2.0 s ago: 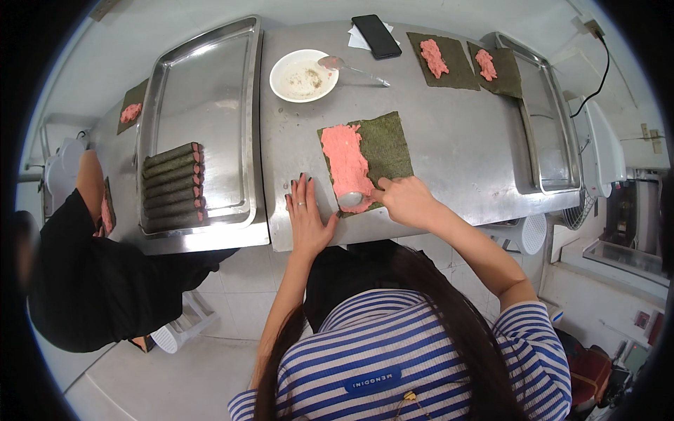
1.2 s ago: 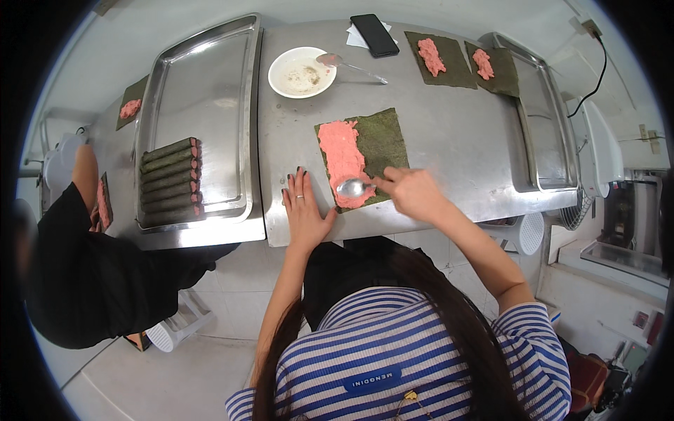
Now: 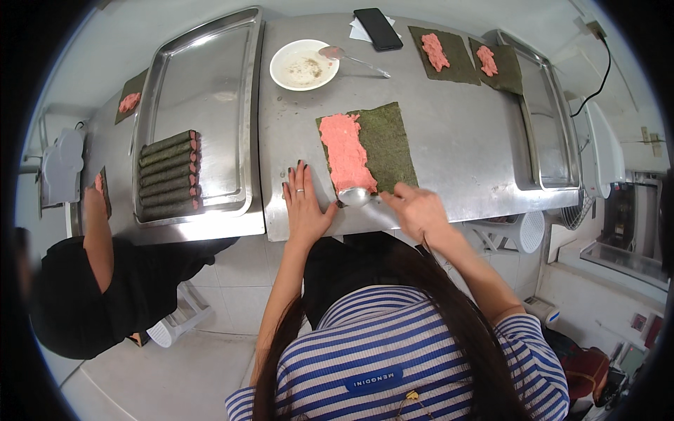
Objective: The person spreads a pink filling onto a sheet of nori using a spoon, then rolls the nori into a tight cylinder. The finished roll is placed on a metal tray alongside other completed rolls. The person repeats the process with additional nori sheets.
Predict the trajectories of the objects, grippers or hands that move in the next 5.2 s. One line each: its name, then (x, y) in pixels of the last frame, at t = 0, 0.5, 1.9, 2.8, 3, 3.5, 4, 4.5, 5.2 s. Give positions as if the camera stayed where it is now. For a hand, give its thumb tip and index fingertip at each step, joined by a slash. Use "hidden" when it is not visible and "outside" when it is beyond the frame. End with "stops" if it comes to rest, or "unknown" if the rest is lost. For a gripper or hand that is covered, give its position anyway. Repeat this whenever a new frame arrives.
metal spoon: (366, 196) (361, 164) (362, 193) (385, 192) (399, 180) (396, 183) (355, 147) (367, 163) (346, 130)
right hand: (398, 210)/(387, 196) (391, 170)/(382, 163) (390, 197)/(378, 188) (412, 195)/(408, 192) (425, 189)/(416, 183) (424, 188)/(410, 179) (386, 146)/(370, 140) (397, 160)/(382, 156) (373, 127)/(359, 124)

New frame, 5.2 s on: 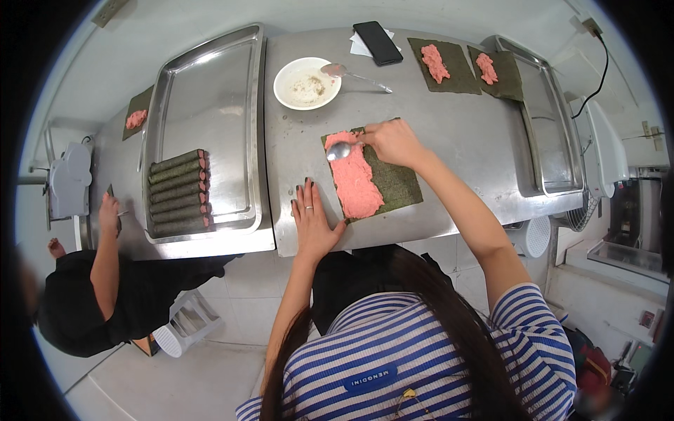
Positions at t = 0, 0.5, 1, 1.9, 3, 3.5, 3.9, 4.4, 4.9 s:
metal spoon: (349, 147) (360, 155) (362, 152) (352, 140) (370, 129) (359, 154) (372, 124) (375, 204) (373, 211)
right hand: (375, 143)/(361, 141) (387, 149)/(371, 148) (391, 148)/(376, 145) (378, 137)/(363, 134) (397, 133)/(384, 127) (386, 149)/(369, 147) (398, 133)/(385, 127) (407, 209)/(390, 203) (401, 222)/(392, 211)

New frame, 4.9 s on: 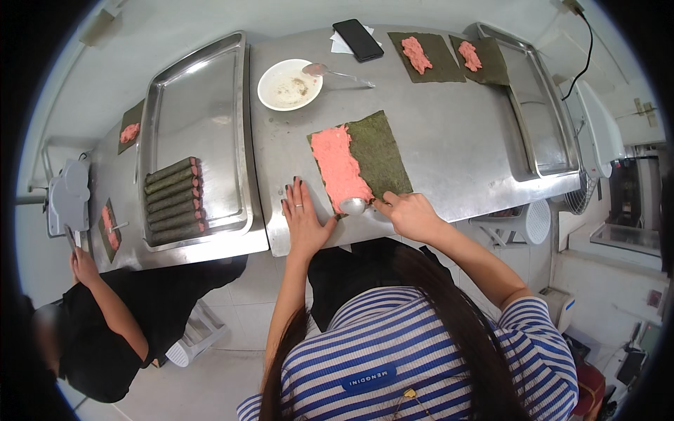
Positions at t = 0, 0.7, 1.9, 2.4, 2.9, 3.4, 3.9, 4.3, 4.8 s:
metal spoon: (363, 205) (375, 192) (359, 125) (368, 150) (383, 192) (385, 199) (381, 211) (359, 221) (363, 218)
right hand: (393, 214)/(383, 204) (407, 194)/(391, 187) (386, 130)/(377, 127) (390, 156)/(382, 157) (409, 202)/(400, 198) (408, 222)/(401, 210) (399, 238)/(396, 223) (371, 247)/(377, 233) (386, 235)/(381, 220)

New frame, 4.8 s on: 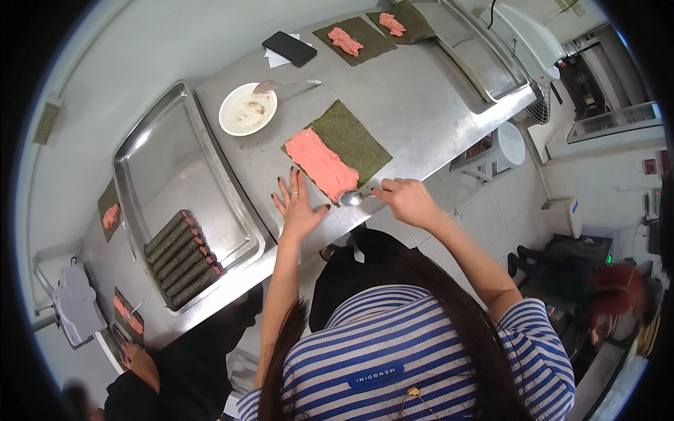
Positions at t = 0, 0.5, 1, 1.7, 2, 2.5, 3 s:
metal spoon: (361, 197) (353, 155) (361, 192) (334, 156) (343, 152) (360, 177) (351, 200)
right hand: (387, 203)/(377, 193) (377, 163)/(365, 157) (386, 186)/(371, 184) (360, 146)/(347, 146) (369, 155)/(357, 150) (386, 191)/(375, 180) (378, 213)/(369, 200)

